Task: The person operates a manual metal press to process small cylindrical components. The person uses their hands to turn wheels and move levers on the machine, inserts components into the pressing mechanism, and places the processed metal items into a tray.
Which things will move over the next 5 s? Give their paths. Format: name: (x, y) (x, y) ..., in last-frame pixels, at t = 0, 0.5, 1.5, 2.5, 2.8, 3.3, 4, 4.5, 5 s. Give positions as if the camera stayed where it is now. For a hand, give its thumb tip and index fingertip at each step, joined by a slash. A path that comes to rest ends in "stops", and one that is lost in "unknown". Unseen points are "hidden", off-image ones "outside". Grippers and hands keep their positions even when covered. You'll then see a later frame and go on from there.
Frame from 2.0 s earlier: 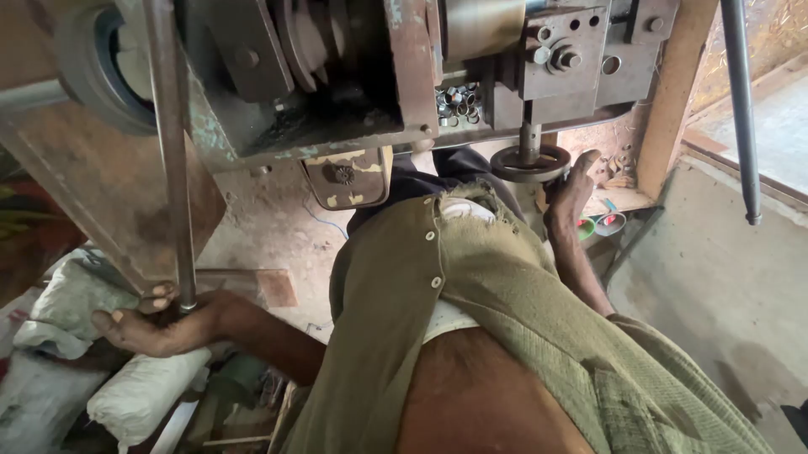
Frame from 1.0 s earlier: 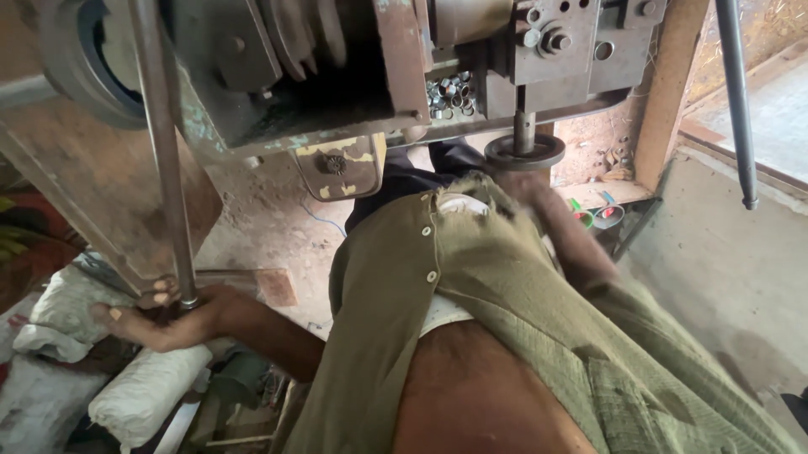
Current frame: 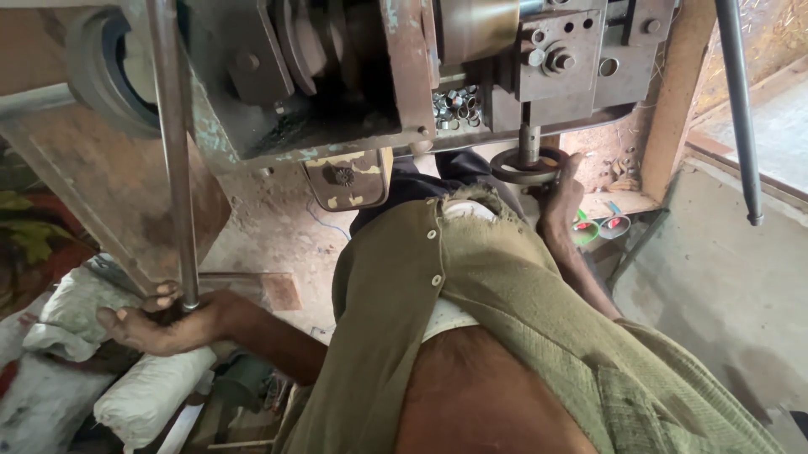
left hand: (167, 285)/(127, 312) (165, 284)/(126, 314) (182, 290)/(151, 314) (162, 288)/(124, 316) (159, 290)/(125, 317) (170, 286)/(131, 312) (160, 290)/(124, 318) (156, 291)/(123, 318) (154, 297)/(125, 314)
right hand: (579, 161)/(542, 158) (599, 154)/(553, 181) (527, 171)/(512, 162) (592, 156)/(549, 158) (598, 153)/(551, 168) (531, 161)/(526, 157) (497, 187)/(503, 179) (538, 169)/(522, 180) (596, 156)/(548, 171)

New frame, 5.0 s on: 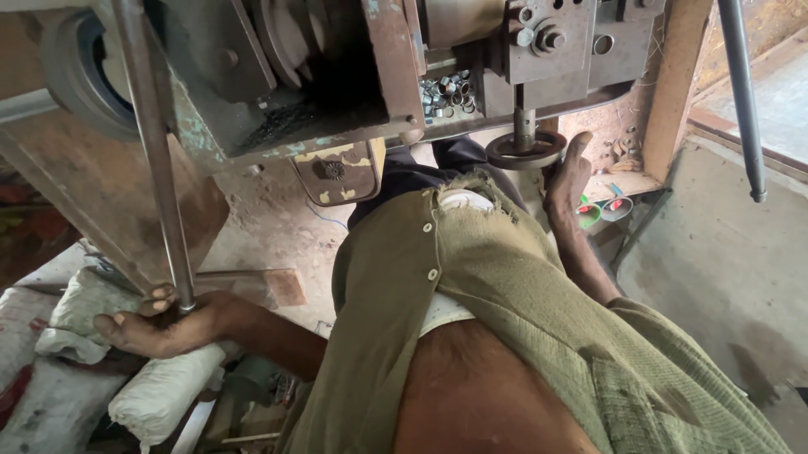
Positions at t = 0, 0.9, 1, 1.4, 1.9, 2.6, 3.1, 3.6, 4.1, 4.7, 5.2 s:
left hand: (149, 299)/(121, 316) (154, 296)/(121, 321) (169, 293)/(132, 326) (142, 304)/(116, 319) (145, 302)/(116, 318) (151, 299)/(121, 315) (154, 296)/(121, 320) (151, 297)/(119, 320) (154, 293)/(116, 316) (150, 299)/(123, 317) (145, 308)/(120, 308)
right hand: (590, 137)/(543, 154) (501, 182)/(489, 163) (495, 155)/(491, 153) (518, 166)/(510, 153) (572, 138)/(536, 145) (554, 146)/(527, 158) (530, 174)/(519, 176) (528, 148)/(504, 155) (539, 149)/(518, 153) (597, 131)/(549, 159) (524, 151)/(517, 151)

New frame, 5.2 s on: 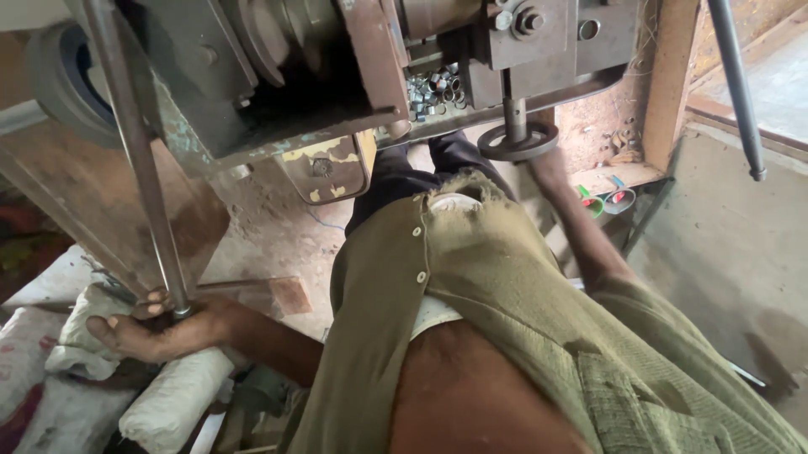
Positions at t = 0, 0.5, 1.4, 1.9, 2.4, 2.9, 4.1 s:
long steel lever: (136, 149) (150, 159) (155, 185) (157, 187) (149, 163) (159, 173) (158, 296)
dark metal handwheel: (518, 140) (504, 142) (461, 175) (461, 175) (461, 175) (461, 175) hidden
small metal ring: hidden hidden hidden hidden (529, 80) (517, 123) (489, 60)
left hand: (141, 315)/(116, 316) (162, 291)/(130, 308) (214, 257)/(186, 239) (216, 256)/(192, 239) (217, 252)/(195, 236) (223, 250)/(198, 235) (229, 267)/(217, 247)
right hand: (516, 149)/(509, 150) (514, 170)/(506, 168) unknown

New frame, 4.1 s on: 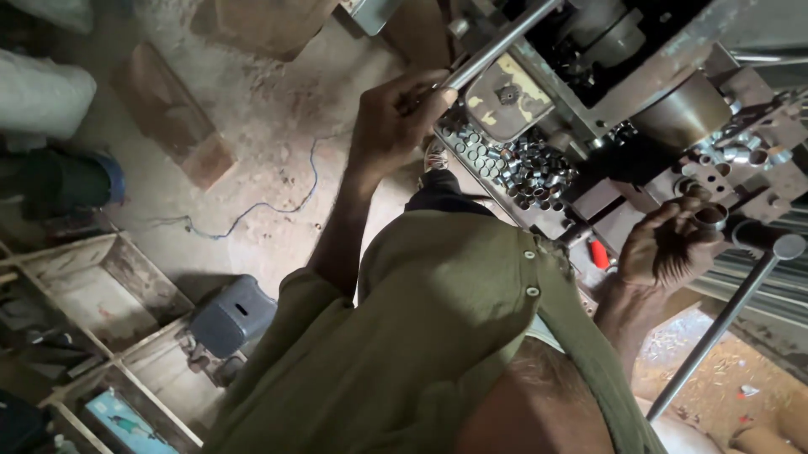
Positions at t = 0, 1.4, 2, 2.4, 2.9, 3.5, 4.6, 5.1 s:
long steel lever: (499, 48) (477, 54) (478, 50) (472, 52) (523, 49) stops
small metal ring: (710, 218) (674, 195) (676, 193) (674, 187) (633, 205) (596, 186) (571, 175) (600, 190)
left hand: (448, 99)/(448, 77) (429, 89)/(426, 72) (425, 83)/(426, 69) (415, 81)/(418, 69) (519, 122)/(519, 94) (599, 199)/(625, 172) (560, 180)/(580, 159) (594, 176)/(594, 195)
right hand: (709, 235)/(711, 220) (697, 211)/(676, 189) (702, 206)/(677, 190) (704, 196)/(674, 184) (633, 220)/(652, 200) (628, 212)/(611, 189) (620, 227)/(637, 221) (564, 284)/(563, 285)

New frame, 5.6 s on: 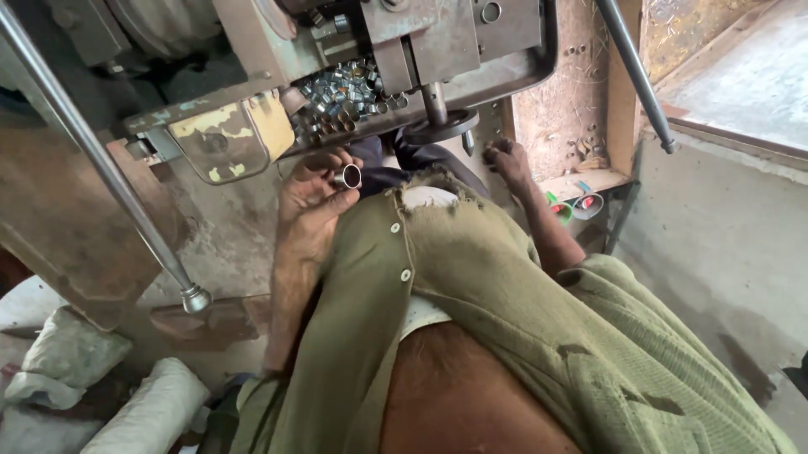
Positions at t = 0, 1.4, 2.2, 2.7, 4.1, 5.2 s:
small metal ring: (348, 177) (297, 210) (338, 196) hidden hidden (428, 243)
red lighter: (444, 129) (444, 129) (444, 129) (444, 129) hidden (467, 220)
left hand: (355, 196)/(337, 162) (301, 221)/(300, 195) (336, 195)/(347, 185) (443, 201)/(434, 188) unknown
right hand: (490, 146)/(487, 148) (414, 292)/(414, 289) (410, 295)/(405, 296) (472, 295)/(468, 295) (517, 240)/(515, 243) (460, 223)/(461, 218)

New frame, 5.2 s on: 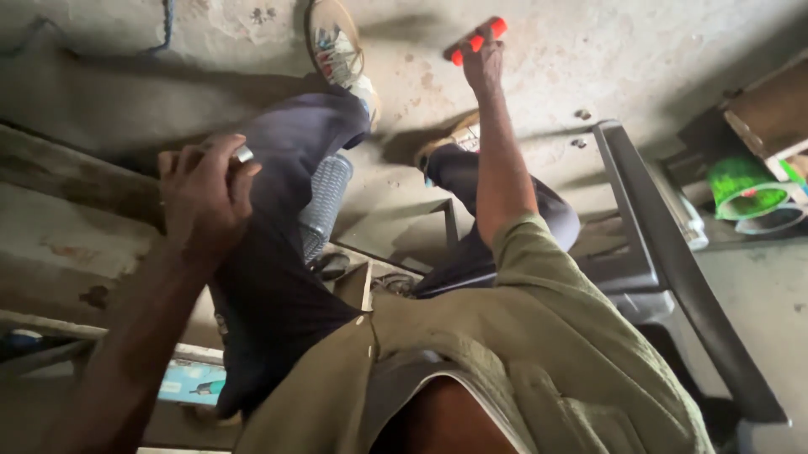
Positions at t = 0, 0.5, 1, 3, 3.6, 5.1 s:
small metal ring: (242, 155) (229, 142) (229, 161) outside hidden outside
red lighter: (477, 42) (474, 46) (388, 1) (672, 7) (468, 133) (494, 258)
left hand: (255, 165)/(239, 139) (244, 151)/(225, 127) (243, 168)/(226, 149) (273, 17)/outside (340, 149)/(335, 139) outside
right hand: (460, 39)/(474, 27) (472, 31)/(505, 21) outside (649, 2)/outside (453, 137)/(472, 123) (496, 243)/(529, 221)

